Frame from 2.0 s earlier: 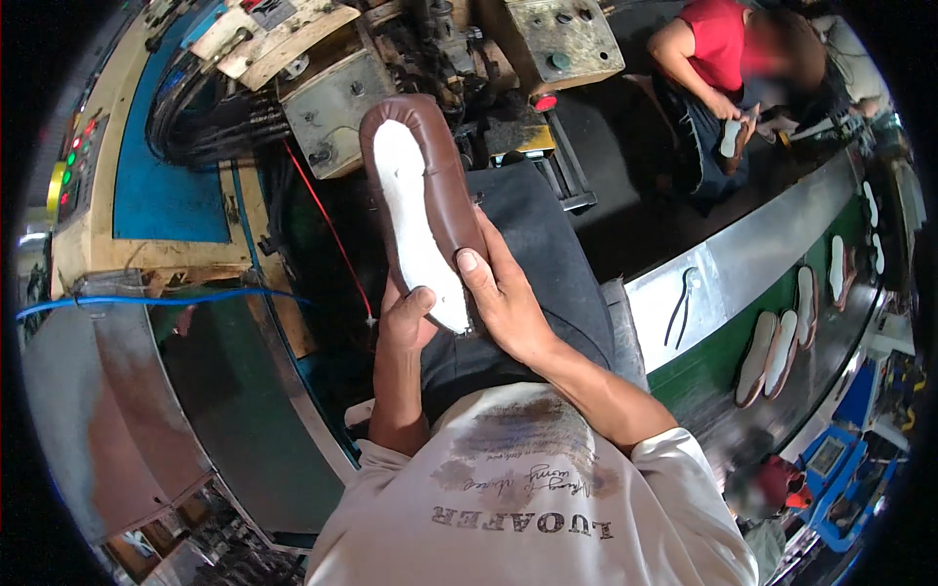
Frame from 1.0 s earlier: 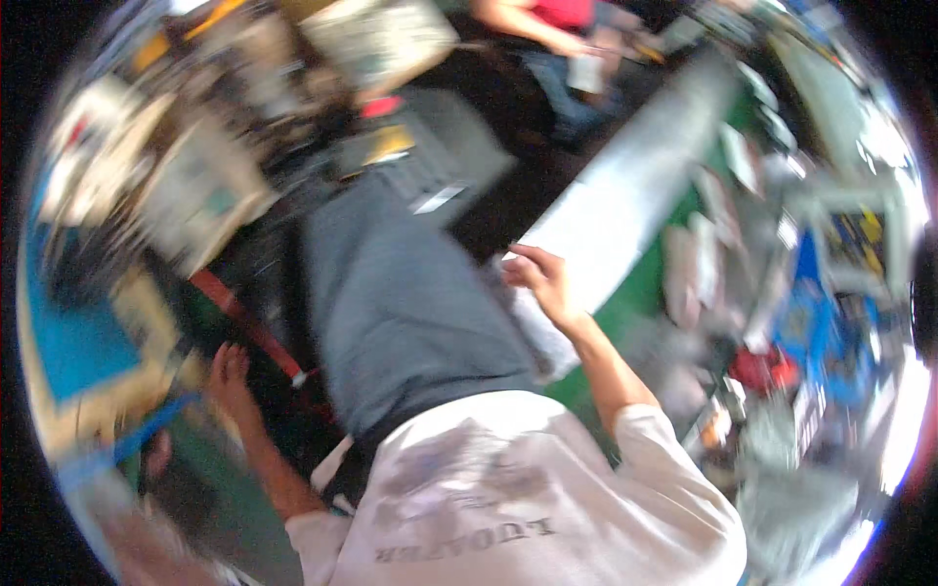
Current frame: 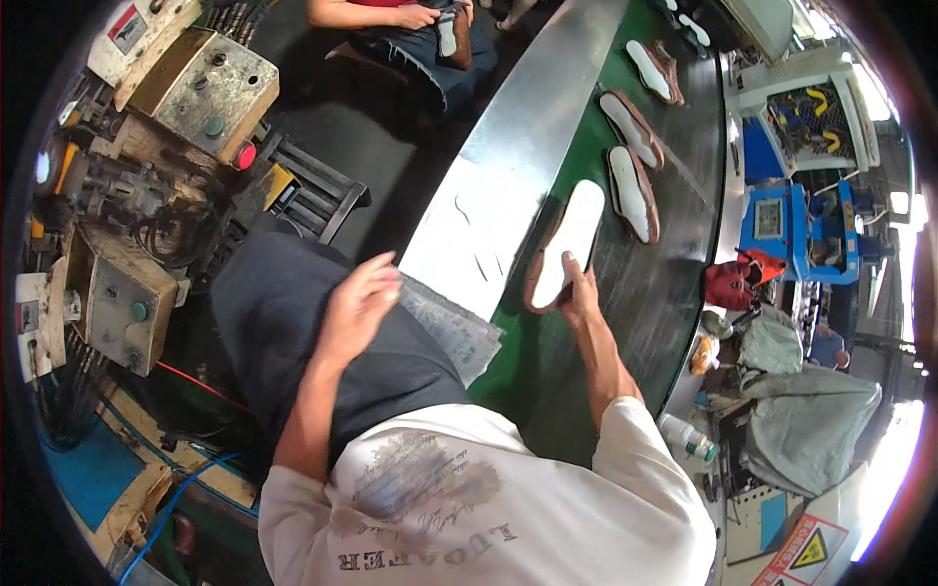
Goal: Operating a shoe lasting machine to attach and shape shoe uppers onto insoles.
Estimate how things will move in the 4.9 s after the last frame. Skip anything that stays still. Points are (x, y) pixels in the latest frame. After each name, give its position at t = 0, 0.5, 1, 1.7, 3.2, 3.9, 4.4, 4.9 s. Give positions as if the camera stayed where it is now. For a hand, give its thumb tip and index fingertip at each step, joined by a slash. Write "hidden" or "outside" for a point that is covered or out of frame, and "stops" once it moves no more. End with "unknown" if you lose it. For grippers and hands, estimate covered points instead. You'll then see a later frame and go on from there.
brown shoe with white insole: (566, 246) (283, 297) (215, 411) (200, 413) (272, 360) (256, 353) (249, 338) (239, 322)
left hand: (393, 293)/(388, 258) (304, 315)/(293, 278) (213, 352)/(207, 295) (224, 348)/(208, 311) (251, 315)/(249, 282) (313, 360)/(294, 326) (251, 307)/(228, 283) (231, 280)/(236, 274)
right hand: (566, 257)/(569, 245) (364, 274)/(354, 257) (300, 386)/(289, 320) (245, 367)/(218, 307) (275, 310)/(264, 258) (349, 385)/(318, 317) (359, 376)/(314, 356) (359, 372)/(315, 357)

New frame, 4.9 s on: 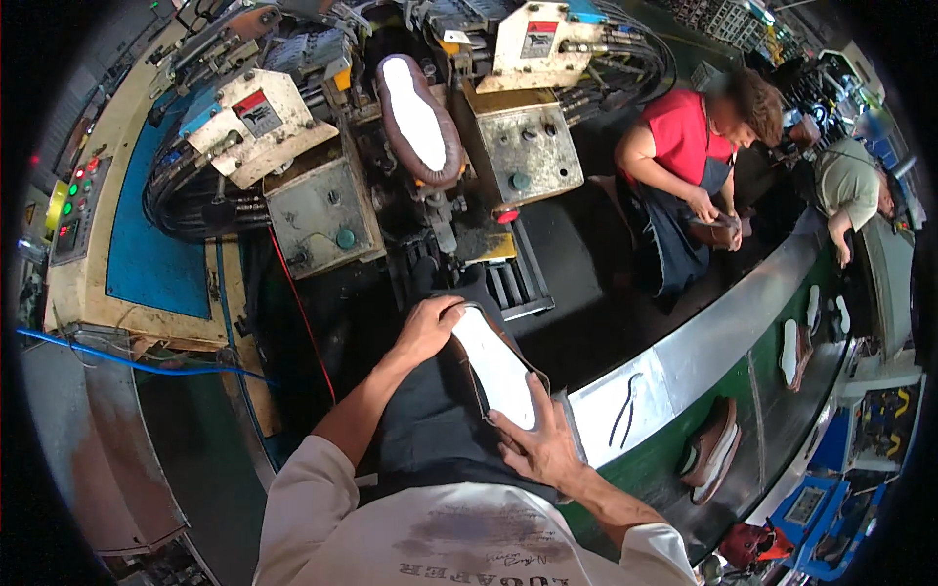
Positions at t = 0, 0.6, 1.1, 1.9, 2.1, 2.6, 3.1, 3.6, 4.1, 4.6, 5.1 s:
brown shoe with white insole: (497, 366) (493, 373) (500, 365) (430, 83) (417, 100) (411, 96) (390, 61) (380, 36) (386, 47) (392, 58) (399, 71)
brown shoe with white insole: (419, 120) (419, 120) (419, 120) (334, 187) (310, 274) (356, 342) (401, 317) (435, 298) (402, 281) (390, 367) (199, 400)
left hand: (456, 306)/(457, 302) (464, 312)/(471, 302) (462, 316)/(459, 295) (287, 203)/(353, 185) (265, 287)/(331, 268) (320, 338)/(365, 327) (378, 322)/(419, 323) (418, 307)/(433, 307) (388, 292)/(414, 283) (395, 383)/(393, 334) (235, 408)/(215, 397)
right hand: (504, 448)/(490, 417) (487, 452)/(474, 422) (496, 446)/(490, 412) (430, 186)/(420, 131) (414, 183)/(406, 133) (387, 189)/(393, 132) (370, 131)/(373, 82) (352, 100)/(363, 53) (451, 261)/(459, 244) (433, 382)/(435, 353) (522, 381)/(515, 372)

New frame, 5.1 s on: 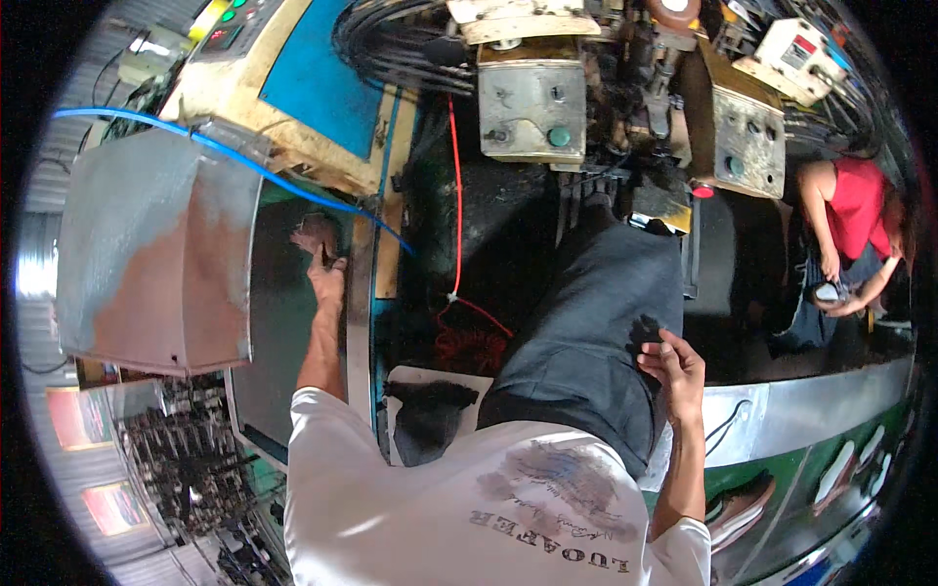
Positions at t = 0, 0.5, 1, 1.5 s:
brown shoe with white insole: (740, 501) (727, 498) (720, 494) (696, 480)
left hand: (349, 257)/(331, 240) (488, 253)/(491, 244) (542, 236)/(543, 225) (692, 385)/(698, 375)
right hand: (667, 348)/(661, 336) (712, 499)/(723, 503) (733, 483)/(737, 497) (691, 494)/(716, 488)

